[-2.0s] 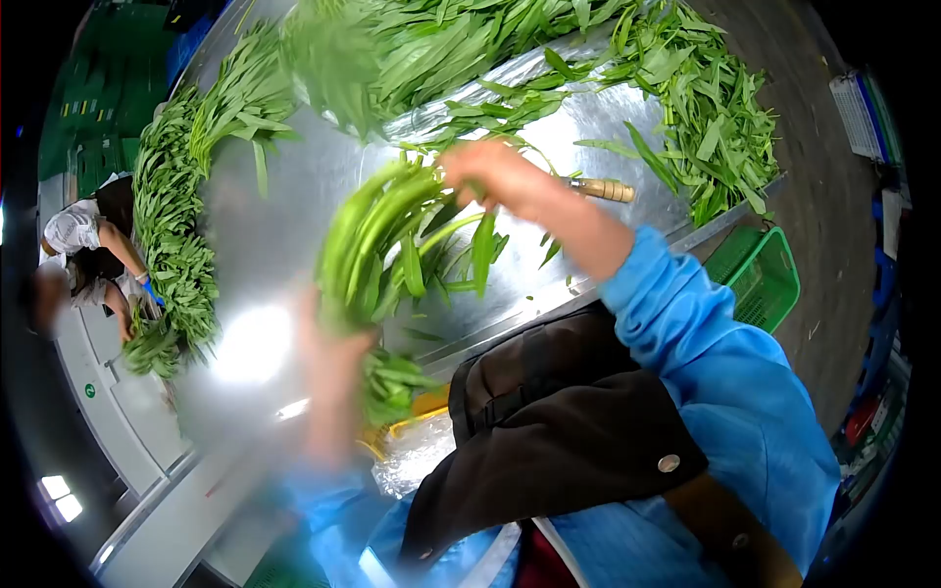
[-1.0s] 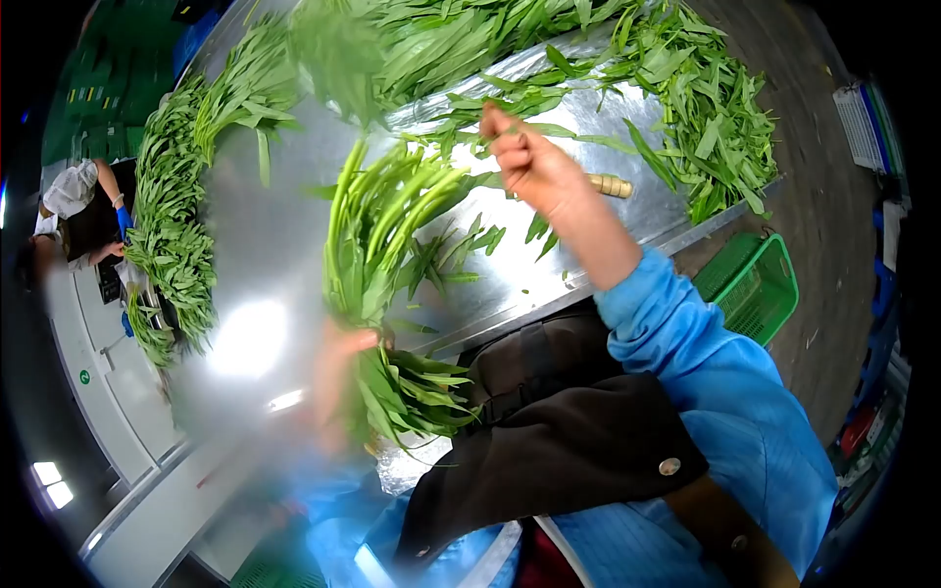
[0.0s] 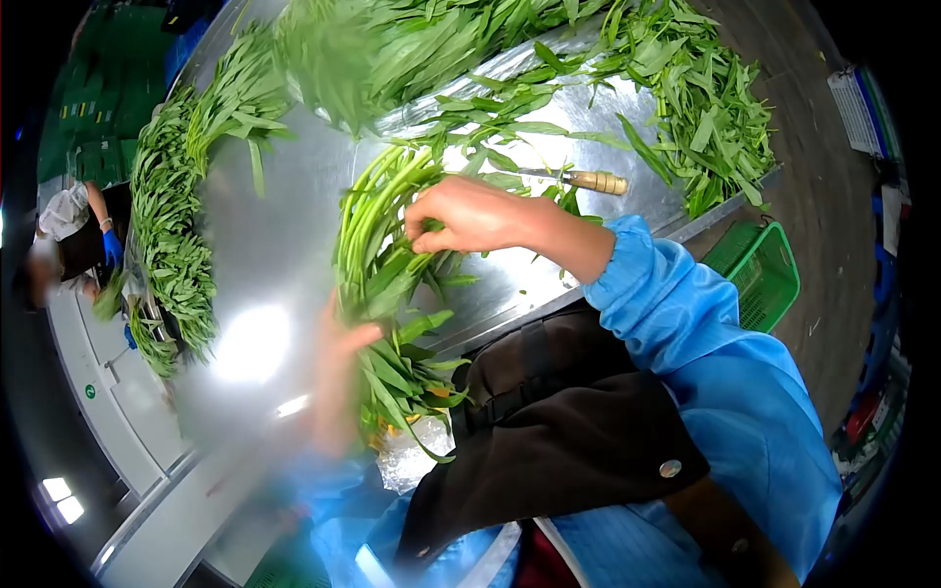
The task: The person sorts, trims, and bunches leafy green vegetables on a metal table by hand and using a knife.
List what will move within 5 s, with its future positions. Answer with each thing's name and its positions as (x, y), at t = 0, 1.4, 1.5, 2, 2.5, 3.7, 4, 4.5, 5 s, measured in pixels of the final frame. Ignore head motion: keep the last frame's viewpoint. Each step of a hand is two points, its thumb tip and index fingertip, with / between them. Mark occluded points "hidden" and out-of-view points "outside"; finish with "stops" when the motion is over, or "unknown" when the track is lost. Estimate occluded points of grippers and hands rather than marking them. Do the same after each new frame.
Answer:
bunch of water spinach: (375, 287) (355, 290) (357, 289) (378, 298) (381, 300) (388, 301) (397, 306) (389, 309) (380, 317)
loose leaf and stem trimmings: (497, 109) (497, 109) (497, 109) (497, 109) (497, 109) (497, 109) (497, 109) (495, 124) (473, 135)
left hand: (381, 331)/(368, 275) (354, 340)/(367, 304) (356, 336)/(373, 295) (372, 341)/(397, 295) (381, 344)/(380, 296) (381, 345)/(371, 296) (398, 355)/(385, 281) (381, 357)/(373, 315) (368, 362)/(384, 333)
right hand: (425, 253)/(421, 235) (440, 201)/(442, 163) (426, 191)/(420, 178) (414, 243)/(406, 224) (534, 137)/(546, 113) (523, 148)/(531, 171) (505, 164)/(491, 138) (519, 134)/(513, 98) (485, 126)/(471, 108)

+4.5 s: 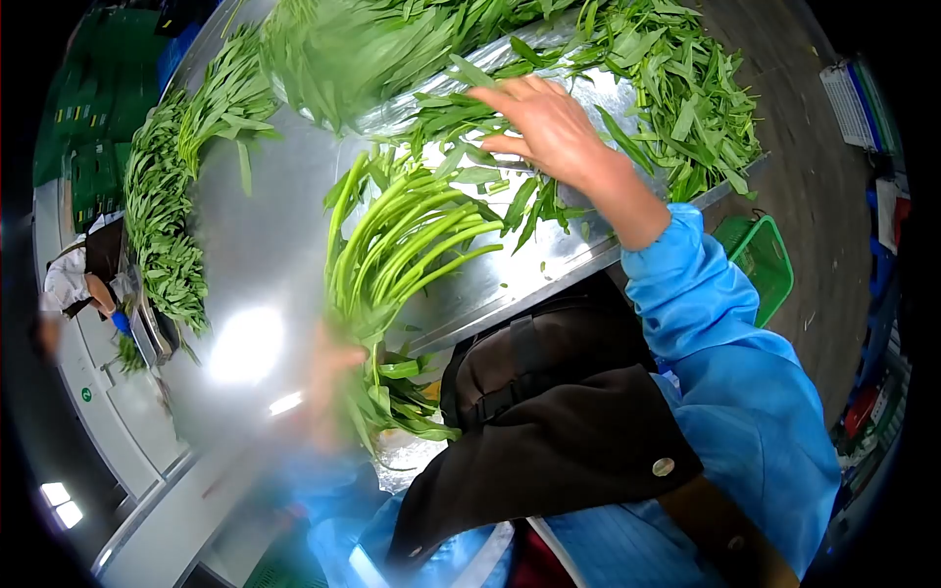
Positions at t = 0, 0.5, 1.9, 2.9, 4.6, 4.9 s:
bunch of water spinach: (368, 301) (357, 308) (286, 349) (276, 339) (294, 322) (297, 308)
loose leaf and stem trimmings: (463, 115) (441, 127) (447, 150) (447, 150) (427, 155) (418, 159)
left hand: (359, 348)/(353, 307) (345, 352)/(362, 324) (285, 382)/(316, 339) (269, 361)/(294, 332) (292, 358)/(270, 315) (313, 342)/(276, 293)
right hand: (490, 125)/(484, 90) (452, 117)/(442, 101) (323, 253)/(325, 259) (310, 293)/(308, 278) (367, 228)/(358, 219) (354, 211)/(332, 195)

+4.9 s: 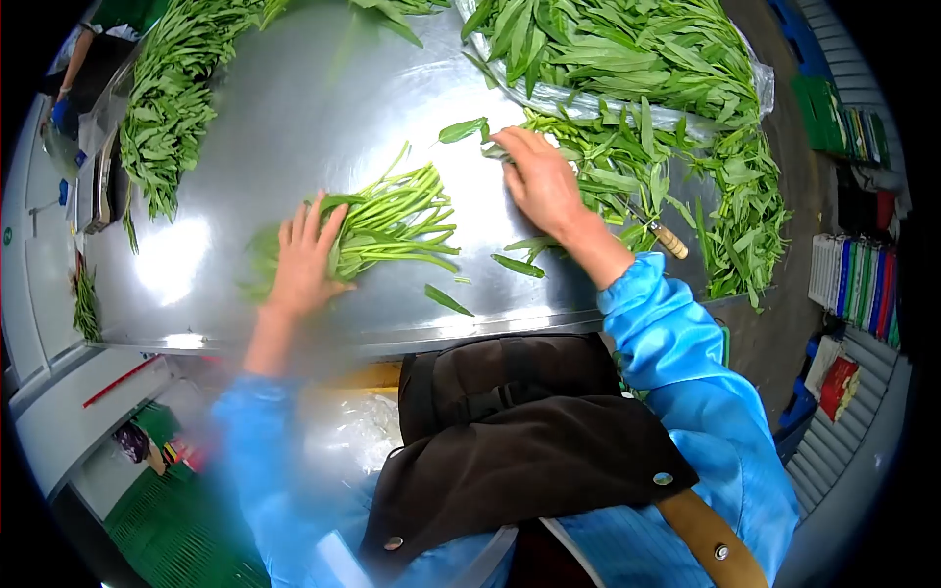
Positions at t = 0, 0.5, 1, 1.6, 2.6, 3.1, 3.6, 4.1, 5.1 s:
bunch of water spinach: (353, 235) (340, 238) (340, 244) (329, 246) (336, 247) (329, 258) (326, 260) (330, 251) (325, 261)
left hand: (345, 285)/(342, 205) (399, 266)/(328, 192) (390, 253)/(340, 202) (402, 243)/(365, 196) (400, 242)/(363, 196) (385, 262)/(338, 206) (388, 254)/(331, 212) (389, 253)/(345, 211) (385, 256)/(341, 213)
right hand: (511, 168)/(501, 139) (359, 207)/(366, 178) (417, 156)/(426, 137) (383, 164)/(381, 169) (482, 146)/(480, 133) (421, 229)/(407, 220) (398, 224)/(398, 222) (442, 181)/(441, 166) (486, 230)/(482, 217)

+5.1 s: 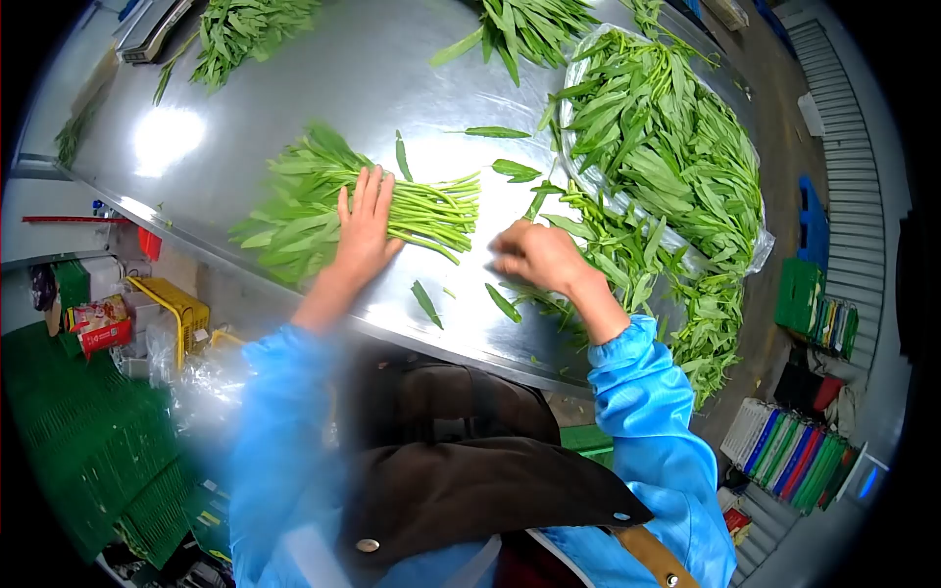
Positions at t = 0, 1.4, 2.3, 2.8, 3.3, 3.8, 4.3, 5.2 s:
bunch of water spinach: (350, 210) (412, 200) (412, 196) (421, 197) (388, 190) (355, 188) (357, 185) (428, 166)
left hand: (401, 236)/(393, 176) (414, 283)/(411, 270) (430, 273)/(436, 266) (447, 285)/(448, 261) (402, 262)/(406, 243) (282, 247)/(285, 227) (287, 249)/(287, 232) (313, 136)/(333, 124)
right hand: (503, 258)/(503, 246) (448, 280)/(445, 271) (446, 267)/(443, 266) (452, 270)/(454, 261) (512, 236)/(500, 239) (519, 233)/(506, 239) (511, 238)/(500, 239) (382, 121)/(338, 88)

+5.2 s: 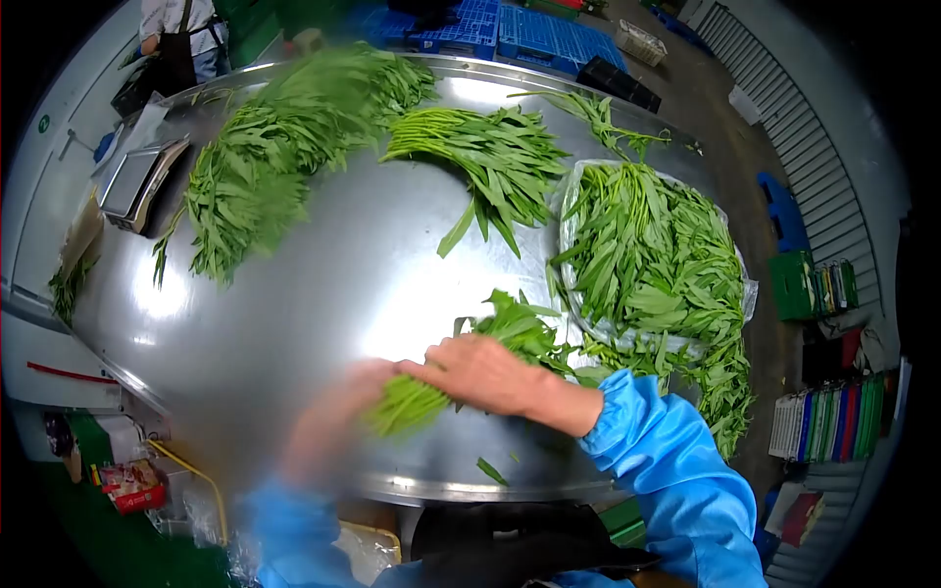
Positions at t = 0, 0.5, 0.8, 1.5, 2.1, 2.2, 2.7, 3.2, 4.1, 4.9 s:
bunch of water spinach: (470, 367) (466, 181) (464, 168) (474, 181) stops
bunch of water spinach: hidden hidden hidden hidden hidden hidden hidden (738, 268) (745, 289) (752, 292)
knife with wooden handle: (652, 424) (652, 424) (652, 424) (652, 424) (675, 434) (686, 442) (712, 405) (728, 396) (723, 397) (732, 397)
loose leaf and stem trimmings: (625, 360) (625, 360) (624, 370) (622, 399) (602, 379) (605, 370) (658, 394) stops
left hand: (385, 390)/(392, 366) (396, 345)/(387, 327) (399, 343)/(395, 329) (499, 412)/(483, 382) (613, 434)/(617, 383) (623, 421)/(629, 374) (701, 419)/(709, 400) (736, 296)/(748, 257) (743, 296)/(754, 279) (755, 301)/(759, 276)
right hand: (448, 372)/(403, 353) (429, 170)/(412, 143) (408, 178)/(405, 136) (588, 421)/(592, 399) (683, 440)/(678, 441) (693, 443)/(682, 445) (715, 410)/(709, 406) (732, 399)/(728, 400) (728, 399)/(727, 400) (737, 399)/(734, 398)

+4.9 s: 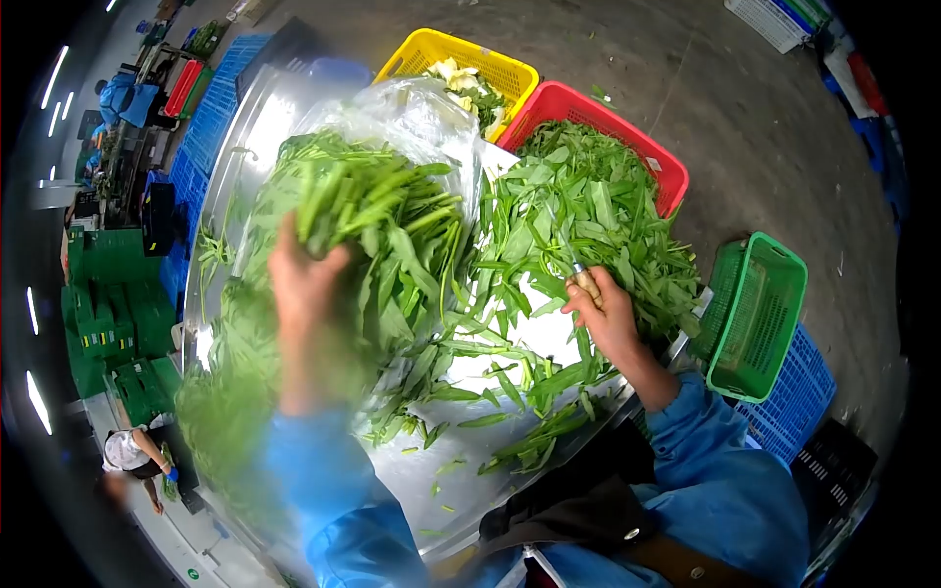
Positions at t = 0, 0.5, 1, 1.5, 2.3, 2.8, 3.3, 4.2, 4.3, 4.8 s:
bunch of water spinach: (338, 235) (331, 240) (350, 246) (339, 274) (332, 515) (371, 513) (374, 509) (367, 547) (367, 547) (381, 534)
knife with wooden handle: (578, 269) (425, 218) (505, 206) (383, 201) (464, 385) (425, 476) (397, 467) (431, 468) (443, 470) (443, 470)
left hand: (348, 247)/(314, 205) (344, 255)/(307, 214) (366, 256)/(328, 215) (369, 284)/(312, 223) (349, 507)/(331, 489) (400, 495)/(347, 481) (392, 477)/(369, 477) (343, 538)/(328, 519) (322, 535)/(324, 515) (375, 537)/(346, 517)
right hand: (571, 289)/(571, 283) (423, 227)/(408, 234) (498, 225)/(483, 225) (385, 219)/(365, 216) (472, 410)/(466, 404) (426, 495)/(424, 478) (402, 484)/(407, 470) (441, 501)/(426, 489) (434, 516)/(425, 504) (412, 527)/(431, 521)

